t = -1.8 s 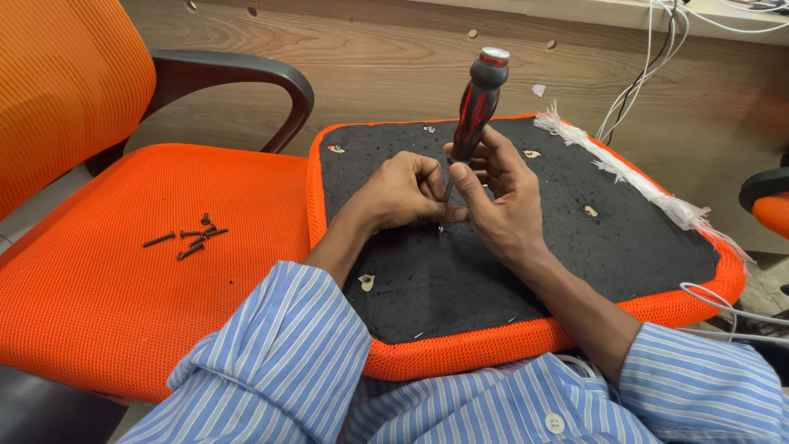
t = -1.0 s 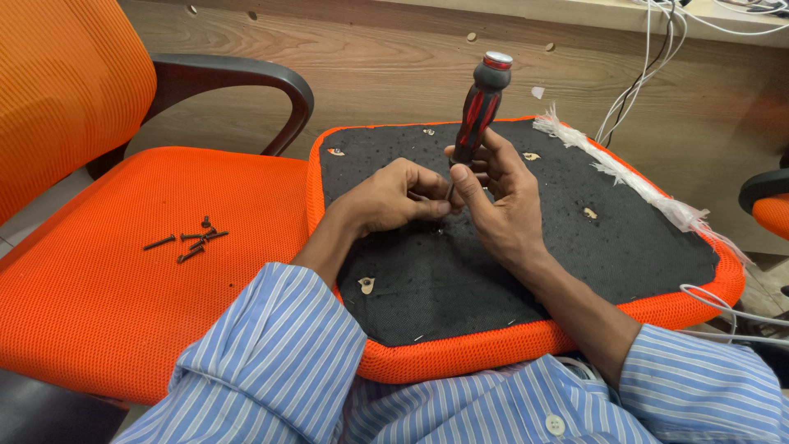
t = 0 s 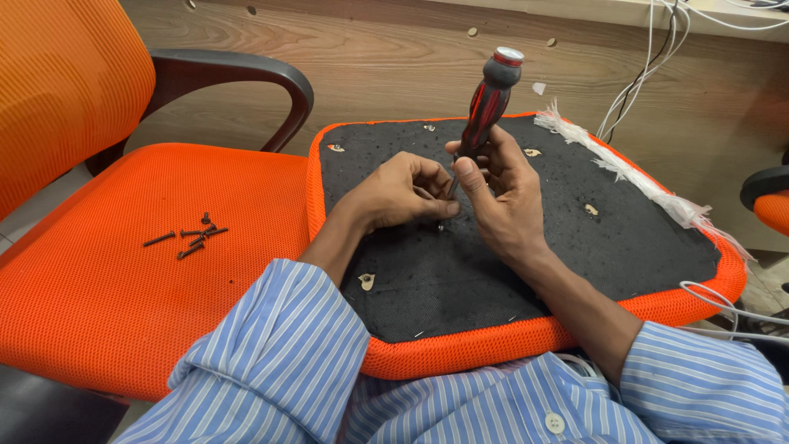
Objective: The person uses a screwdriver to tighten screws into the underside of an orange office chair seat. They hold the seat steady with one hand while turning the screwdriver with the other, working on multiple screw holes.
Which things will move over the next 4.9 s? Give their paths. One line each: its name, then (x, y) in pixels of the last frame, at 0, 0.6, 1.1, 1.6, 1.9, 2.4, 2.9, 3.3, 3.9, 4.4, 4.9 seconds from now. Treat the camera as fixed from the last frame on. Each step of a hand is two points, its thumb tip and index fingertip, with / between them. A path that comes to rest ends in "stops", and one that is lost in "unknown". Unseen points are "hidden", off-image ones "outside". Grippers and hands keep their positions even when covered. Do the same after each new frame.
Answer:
left hand: (455, 213)/(446, 204) (462, 216)/(447, 203) (455, 216)/(442, 203) (455, 213)/(449, 203) (462, 217)/(447, 200) (462, 217)/(435, 201) (459, 216)/(440, 203) (454, 213)/(462, 202) (453, 213)/(461, 205) (455, 214)/(460, 200) (458, 219)/(441, 208)

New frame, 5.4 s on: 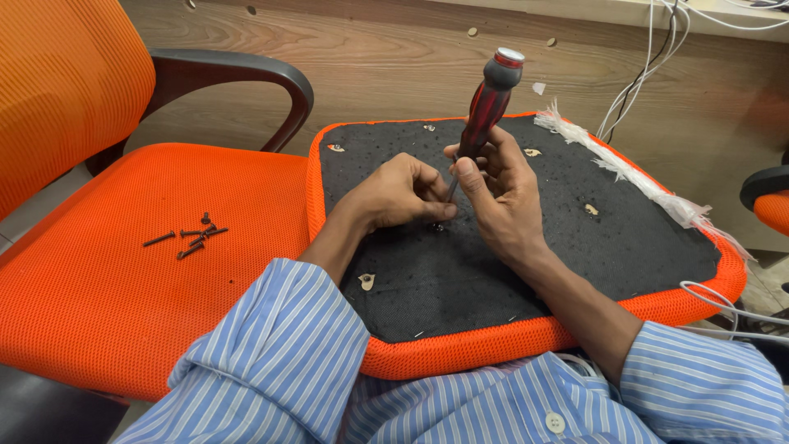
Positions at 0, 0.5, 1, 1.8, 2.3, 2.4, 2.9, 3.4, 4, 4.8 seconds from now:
red and black screwdriver: (481, 120) (477, 118) (480, 121) (494, 123) (502, 127) (504, 127) (507, 129) (509, 129) (531, 131) (482, 171)
black screw: (439, 224) (439, 224) hidden hidden hidden hidden hidden hidden hidden (391, 172)
left hand: (454, 217)/(446, 211) (457, 212)/(461, 206) (459, 219)/(426, 205) (457, 214)/(459, 193) (462, 221)/(447, 209) (463, 220)/(445, 208) (458, 241)/(449, 227) (459, 240)/(444, 224) (465, 215)/(448, 215) (398, 181)/(401, 170)
right hand: (460, 165)/(468, 129) (464, 162)/(472, 123) (457, 167)/(469, 125) (462, 162)/(474, 118) (466, 161)/(481, 115) (466, 160)/(482, 113) (467, 160)/(481, 120) (469, 160)/(483, 121) (493, 150)/(505, 116) (437, 176)/(438, 157)

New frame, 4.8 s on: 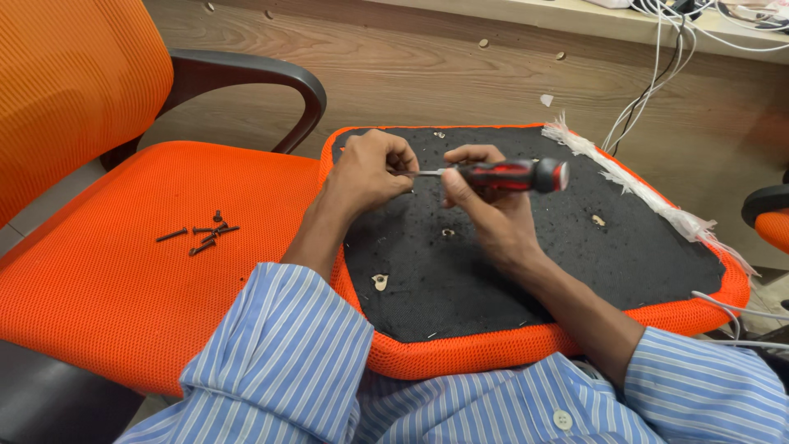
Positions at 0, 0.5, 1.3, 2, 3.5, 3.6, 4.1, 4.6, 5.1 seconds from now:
red and black screwdriver: (493, 175) (395, 179) (251, 194) (266, 186) (731, 118) (753, 135) (744, 151) (660, 170) (612, 191)
black screw: (402, 174) hidden hidden hidden (209, 257) stops
left hand: (408, 183)/(412, 172) (302, 165)/(303, 148) (185, 193)/(182, 190) (210, 177)/(205, 174) (597, 242)/(574, 221) (599, 239)/(575, 220) (602, 245)/(599, 221) (546, 203)/(519, 180) (488, 175)/(467, 163)
right hand: (448, 179)/(450, 160) (362, 181)/(361, 168) (220, 188)/(219, 201) (236, 188)/(239, 185) (711, 100)/(685, 130) (757, 104)/(725, 135) (717, 137)/(696, 163) (627, 162)/(623, 167) (576, 185)/(577, 175)

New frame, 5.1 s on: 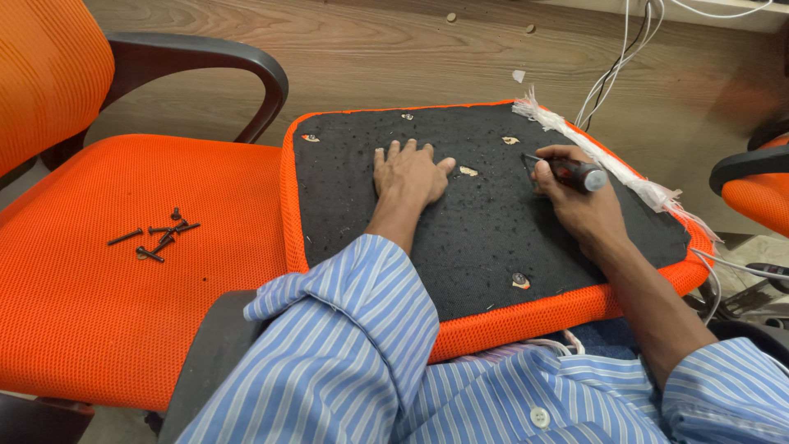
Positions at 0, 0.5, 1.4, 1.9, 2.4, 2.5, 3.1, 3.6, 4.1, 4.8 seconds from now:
red and black screwdriver: (570, 171) (538, 189) (509, 214) (518, 231) (549, 184) (553, 178) (513, 193) (538, 208) (592, 174) (517, 162)
orange chair seat with black underside: (476, 213) (476, 213) (476, 213) (466, 222) (445, 204) (445, 202) (454, 209) (452, 214) (459, 211) (466, 200)
left hand: (451, 159)/(431, 147) (403, 143)/(382, 127) (362, 134)/(355, 130) (330, 133)/(289, 114) (308, 144)/(256, 128) (305, 154)/(253, 139) (346, 214)/(284, 190) (330, 161)/(298, 143) (326, 179)/(294, 160) (343, 193)/(319, 176)
right hand: (535, 166)/(537, 157) (510, 182)/(526, 170) (482, 213)/(503, 196) (486, 222)/(510, 218) (517, 172)/(537, 165) (520, 165)/(540, 157) (483, 199)/(494, 186) (514, 206)/(537, 202) (561, 169)/(577, 167) (486, 163)/(500, 154)

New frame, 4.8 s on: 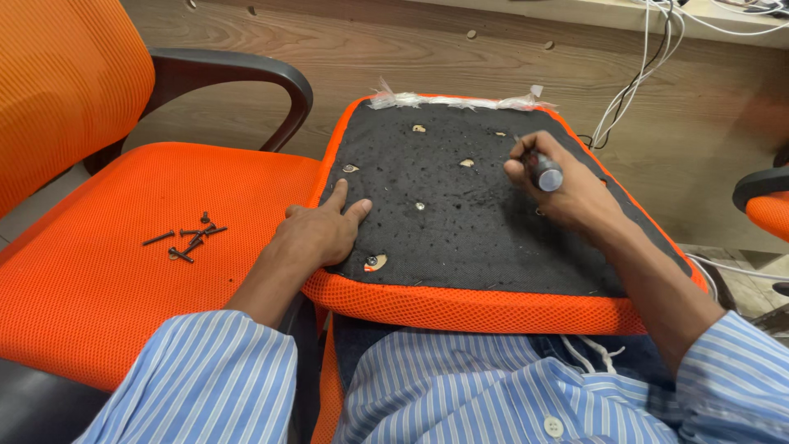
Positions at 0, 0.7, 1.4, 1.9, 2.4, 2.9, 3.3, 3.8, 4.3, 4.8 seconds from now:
red and black screwdriver: (540, 169) (577, 213) (650, 189) (570, 166) (505, 176) (508, 178) (507, 178) (509, 175) (444, 149) (388, 163)
left hand: (365, 200)/(342, 183) (367, 221)/(356, 194) (401, 259)/(397, 226) (397, 279)/(399, 265) (384, 273)/(392, 260) (387, 277)/(397, 258) (389, 275)/(397, 260) (390, 275)/(398, 259) (394, 272)/(399, 267) (396, 278)/(404, 262)
right hand: (508, 171)/(522, 161) (541, 195)/(565, 190) (621, 170)/(629, 162) (545, 168)/(538, 163) (479, 184)/(491, 166) (484, 186)/(493, 167) (487, 186)/(494, 168) (479, 187)/(491, 170) (405, 191)/(445, 127) (365, 206)/(393, 162)

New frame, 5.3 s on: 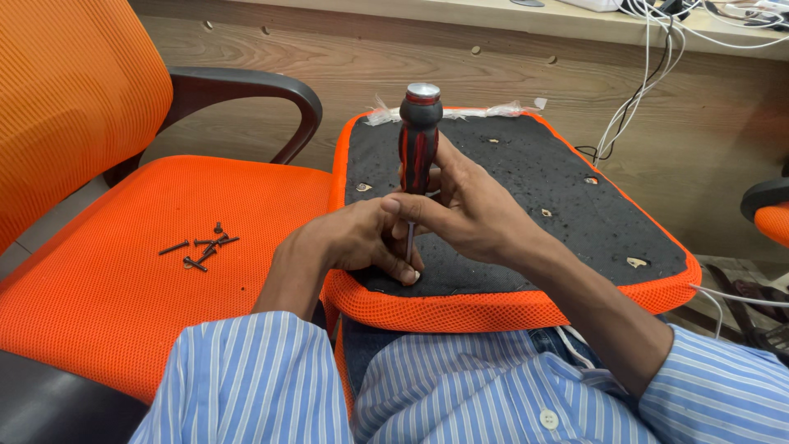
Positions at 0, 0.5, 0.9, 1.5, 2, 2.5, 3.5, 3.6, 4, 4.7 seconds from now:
red and black screwdriver: (417, 163) (446, 164) (449, 163) (442, 164) (443, 154) (389, 177) (413, 158) (406, 160) (429, 172) (425, 152)
left hand: (412, 279)/(411, 255) (410, 283)/(398, 274) (410, 286)/(404, 276) (408, 293)/(406, 277) (410, 284)/(408, 273) (412, 285)/(414, 254) (411, 285)/(411, 268) (411, 283)/(414, 261) (409, 290)/(416, 266) (411, 279)/(407, 257)
right hand: (397, 204)/(401, 158) (406, 152)/(427, 139) (392, 152)/(427, 155) (392, 176)/(425, 162) (429, 145)/(436, 125) (376, 198)/(354, 147) (404, 190)/(389, 165) (403, 189)/(383, 169) (407, 179)/(406, 211) (404, 189)/(397, 176)

